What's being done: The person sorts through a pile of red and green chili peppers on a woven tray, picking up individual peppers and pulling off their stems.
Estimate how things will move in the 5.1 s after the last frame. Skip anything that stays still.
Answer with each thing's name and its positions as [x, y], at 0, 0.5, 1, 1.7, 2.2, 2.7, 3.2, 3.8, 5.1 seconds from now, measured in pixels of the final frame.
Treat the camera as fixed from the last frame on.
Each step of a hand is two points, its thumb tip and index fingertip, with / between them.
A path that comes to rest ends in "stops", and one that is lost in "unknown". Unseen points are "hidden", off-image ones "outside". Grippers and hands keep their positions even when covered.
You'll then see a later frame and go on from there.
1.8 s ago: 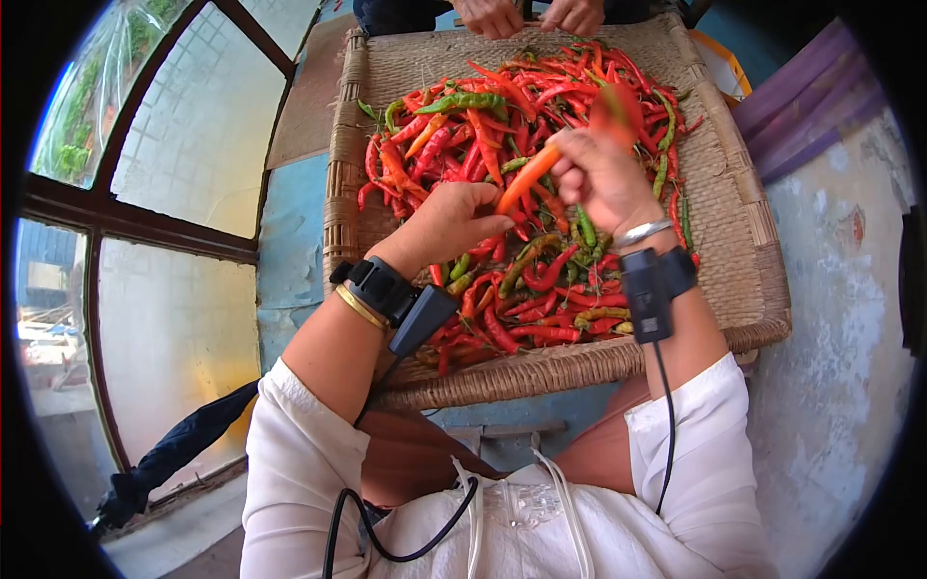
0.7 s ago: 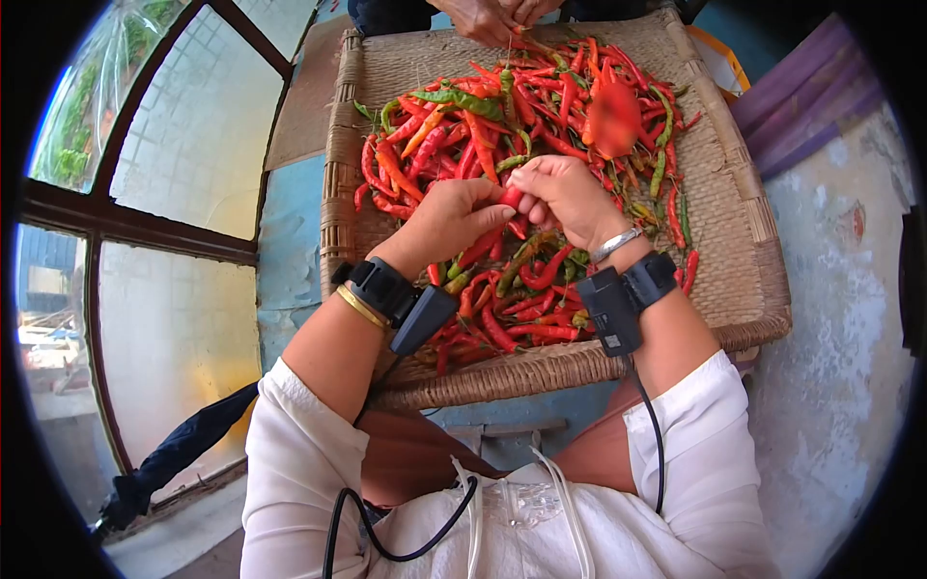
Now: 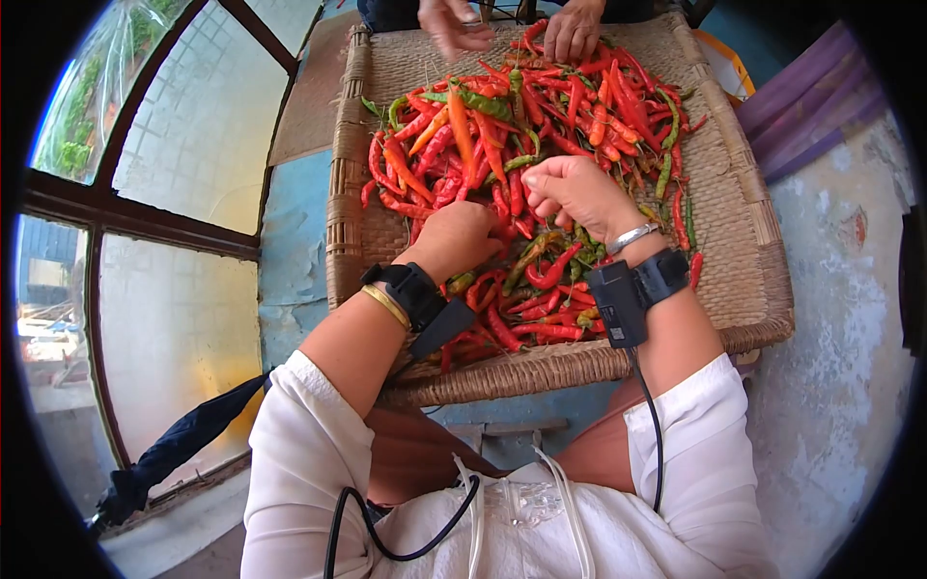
red chili pepper: [501, 232] [530, 206] hidden hidden hidden hidden hidden hidden hidden
red chili pepper: hidden hidden hidden [517, 184] [614, 74] hidden hidden hidden hidden
curved yellow-green chili pepper: hidden hidden hidden hidden [543, 231] [540, 191] [502, 180] [605, 95] hidden
left hand: [498, 247]/[485, 235] [518, 229]/[515, 222] [510, 248]/[510, 240] [515, 196]/[518, 188] [525, 267]/[517, 254] [520, 227]/[515, 229] [498, 166]/[511, 181] [528, 281]/[535, 264] [469, 189]/[445, 175]
right hand: [529, 178]/[525, 186] [533, 175]/[532, 179] [537, 176]/[534, 186] [517, 185]/[519, 172] [634, 101]/[620, 110] [529, 173]/[529, 173] [532, 190]/[533, 197] [552, 158]/[547, 156] [575, 171]/[567, 160]

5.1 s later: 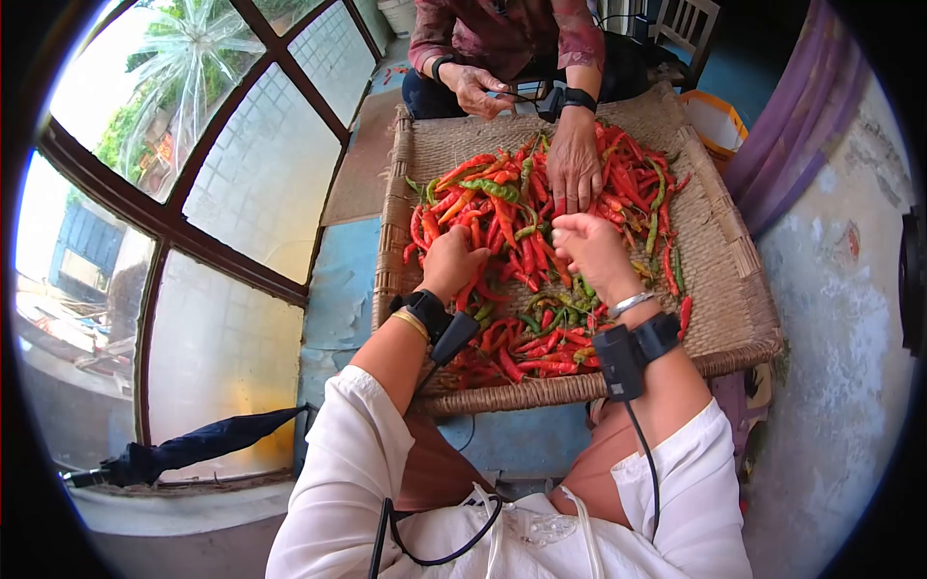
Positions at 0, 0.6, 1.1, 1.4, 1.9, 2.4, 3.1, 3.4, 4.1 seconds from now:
red chili pepper: hidden hidden hidden [505, 234] [565, 209] hidden hidden hidden hidden
long red chili pepper: hidden hidden hidden hidden hidden hidden [541, 287] [575, 203] hidden
left hand: [485, 252]/[467, 240] [504, 275]/[506, 264] [481, 258]/[481, 244] [493, 246]/[490, 240] [496, 254]/[495, 247] [494, 259]/[486, 245] [524, 310]/[525, 308] [481, 246]/[480, 224] [507, 231]/[510, 235]
right hand: [555, 232]/[553, 225] [529, 232]/[528, 243] [562, 208]/[554, 211] [532, 237]/[531, 236] [600, 190]/[592, 195] [554, 218]/[548, 221] [539, 245]/[540, 262] [609, 192]/[597, 201] [521, 256]/[517, 265]

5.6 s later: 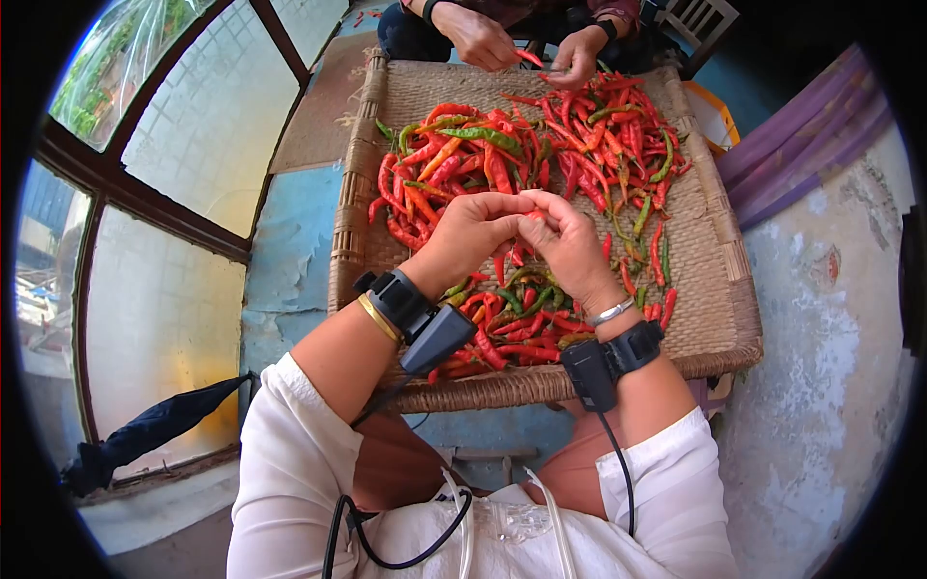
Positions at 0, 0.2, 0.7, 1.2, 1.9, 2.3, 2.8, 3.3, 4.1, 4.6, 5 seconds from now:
curved red chili pepper: hidden hidden hidden [517, 249] [561, 209] hidden hidden hidden hidden hidden hidden
green chili pepper: hidden hidden [466, 201] [466, 201] [466, 201] [489, 225] [513, 206] [555, 212] [581, 156] stops
red chili pepper: hidden hidden hidden hidden hidden hidden hidden hidden [524, 251] [585, 163] hidden
thin orange-brown chili pepper: hidden hidden hidden hidden hidden hidden hidden hidden hidden [503, 280] [511, 257]
left hand: [523, 220]/[532, 210] [524, 210]/[522, 190] [495, 250]/[488, 235] [503, 257]/[500, 245] [508, 257]/[511, 244] [474, 227]/[479, 209] [509, 227]/[506, 211] [493, 224]/[488, 203] [519, 235]/[519, 229] [509, 257]/[501, 248] [506, 273]/[496, 266]
right hand: [518, 227]/[524, 191] [540, 210]/[530, 210] [660, 160]/[642, 164] [529, 240]/[526, 229] [603, 182]/[597, 187] [587, 193]/[574, 190] [533, 210]/[522, 198] [607, 175]/[598, 178] [515, 247]/[514, 247] [628, 170]/[614, 176] [526, 235]/[524, 244]

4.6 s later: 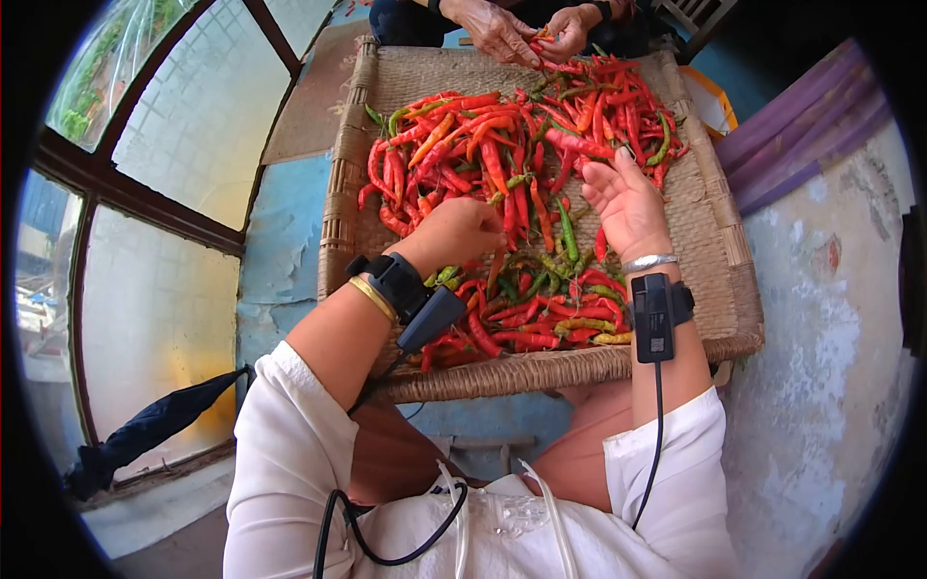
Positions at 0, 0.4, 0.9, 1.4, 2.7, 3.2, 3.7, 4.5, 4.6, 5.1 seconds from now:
thin orange-brown chili pepper: [497, 265] [505, 242] [554, 189] hidden hidden hidden hidden hidden hidden hidden
long red chili pepper: hidden hidden hidden [510, 216] [509, 222] [531, 225] hidden hidden hidden hidden
red chili pepper: hidden hidden hidden hidden hidden hidden [488, 217] [574, 169] [604, 126] hidden
left hand: [502, 241]/[495, 232] [500, 259]/[490, 252] [498, 231]/[498, 223] [498, 228]/[501, 220] [518, 223]/[514, 234] [532, 233]/[531, 236] [499, 267]/[501, 258] [477, 186]/[482, 181] [454, 174]/[451, 159] [462, 199]/[446, 161]
right hand: [624, 151]/[610, 157] [519, 219]/[518, 228] [588, 165]/[583, 173] [552, 186]/[544, 196] [520, 229]/[523, 242] [535, 199]/[532, 212] [561, 189]/[550, 187] [629, 156]/[620, 160] [647, 152]/[634, 149] [585, 168]/[572, 173]

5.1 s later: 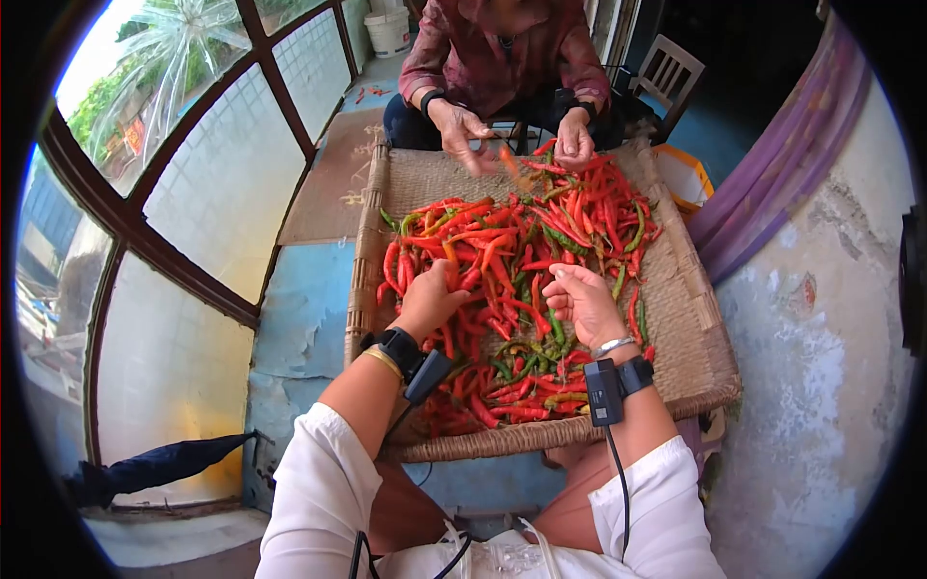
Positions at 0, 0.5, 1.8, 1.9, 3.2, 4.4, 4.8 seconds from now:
orange chili pepper: [450, 255] [491, 278] [553, 283] [582, 228] hidden hidden hidden
left hand: [463, 295]/[450, 262] [512, 321]/[512, 310] [502, 315]/[508, 302] [495, 294]/[499, 287] [497, 332]/[500, 328] [503, 326]/[493, 320] [506, 324]/[503, 316]
right hand: [562, 267]/[553, 271] [525, 292]/[518, 301] [583, 256]/[576, 265] [601, 250]/[589, 256] [536, 292]/[534, 303] [507, 304]/[507, 307] [530, 289]/[530, 291]

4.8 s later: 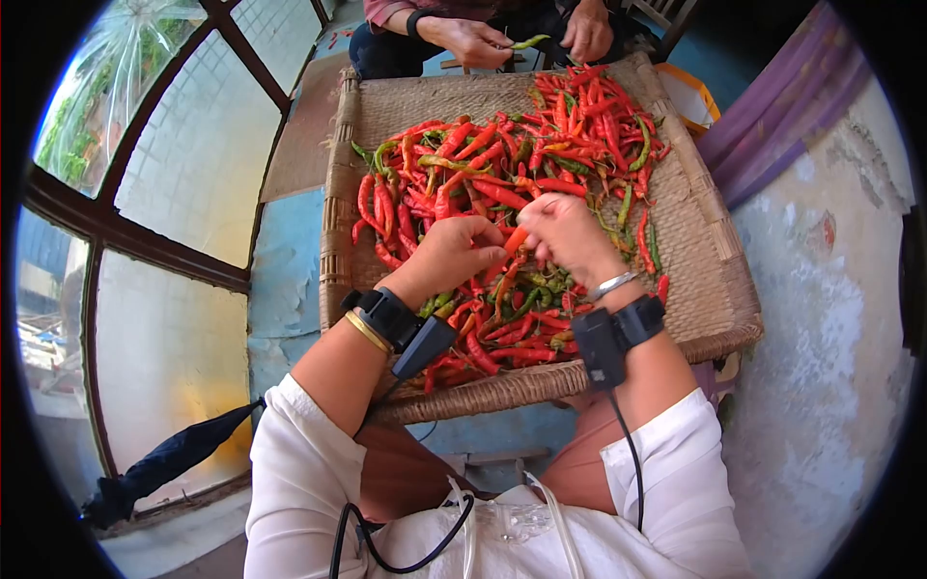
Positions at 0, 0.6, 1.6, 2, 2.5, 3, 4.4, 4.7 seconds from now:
red chili pepper: hidden hidden hidden hidden hidden hidden [480, 231] [511, 225]
left hand: [499, 255]/[495, 246] [472, 249]/[469, 235] [463, 283]/[456, 271] [493, 262]/[488, 259] [481, 279]/[487, 265] [478, 285]/[484, 273] [470, 250]/[468, 231] [478, 247]/[476, 229]
right hand: [523, 212]/[523, 215] [520, 224]/[519, 235] [531, 205]/[523, 214] [509, 227]/[509, 245] [616, 165]/[598, 169] [541, 196]/[533, 201] [507, 224]/[504, 235] [539, 199]/[536, 207]

